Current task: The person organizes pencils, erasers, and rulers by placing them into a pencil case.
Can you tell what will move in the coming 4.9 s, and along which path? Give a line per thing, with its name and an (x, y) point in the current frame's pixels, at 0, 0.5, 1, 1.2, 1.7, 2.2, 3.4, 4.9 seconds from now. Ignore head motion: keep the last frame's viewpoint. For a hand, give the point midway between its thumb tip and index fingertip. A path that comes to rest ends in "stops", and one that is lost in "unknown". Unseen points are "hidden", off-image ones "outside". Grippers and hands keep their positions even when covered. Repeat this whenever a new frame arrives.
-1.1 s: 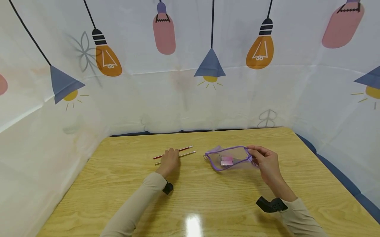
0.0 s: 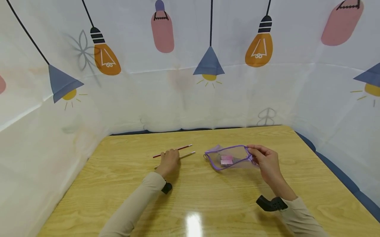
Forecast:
yellow pencil: (176, 159) (177, 159) (177, 157) (177, 159) (177, 158) (180, 158) (189, 153) (202, 155)
left hand: (177, 162) (178, 160) (177, 159) (177, 159) (178, 160) (182, 159) (189, 156) (204, 160)

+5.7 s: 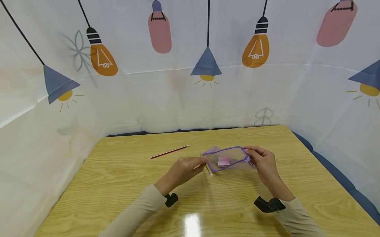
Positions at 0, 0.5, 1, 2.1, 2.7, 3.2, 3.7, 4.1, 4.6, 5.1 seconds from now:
yellow pencil: (205, 164) (209, 168) (213, 169) (218, 166) (221, 162) (223, 159) stops
left hand: (206, 166) (210, 170) (214, 172) (218, 168) (221, 166) (224, 162) (223, 162) (226, 165) stops

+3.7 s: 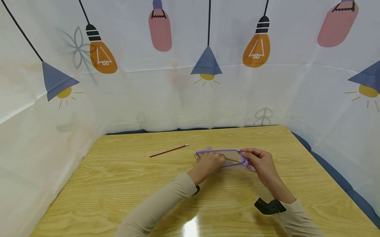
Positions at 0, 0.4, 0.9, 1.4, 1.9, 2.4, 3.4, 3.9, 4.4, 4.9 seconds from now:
left hand: (222, 161) (225, 164) (228, 165) (228, 165) (227, 163) (224, 162) (211, 162) (200, 160) (187, 156) (178, 154)

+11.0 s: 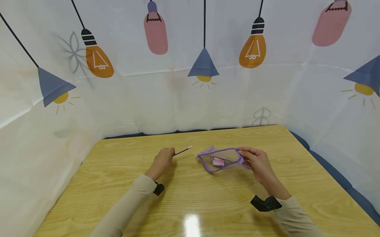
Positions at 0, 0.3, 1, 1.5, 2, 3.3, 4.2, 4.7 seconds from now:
red pencil: (173, 155) (174, 155) (179, 155) (184, 155) (191, 158) (203, 171) (211, 168) (216, 166)
left hand: (173, 159) (173, 157) (180, 159) (186, 158) (190, 161) (205, 173) (212, 171) (214, 167)

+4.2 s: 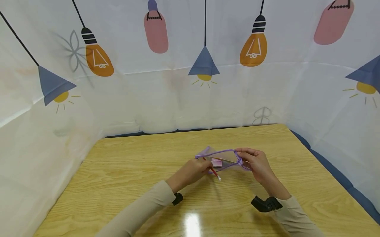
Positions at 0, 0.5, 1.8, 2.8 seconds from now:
red pencil: (211, 168) (216, 165) (221, 161) (222, 158)
left hand: (212, 171) (214, 167) (219, 164) (219, 161)

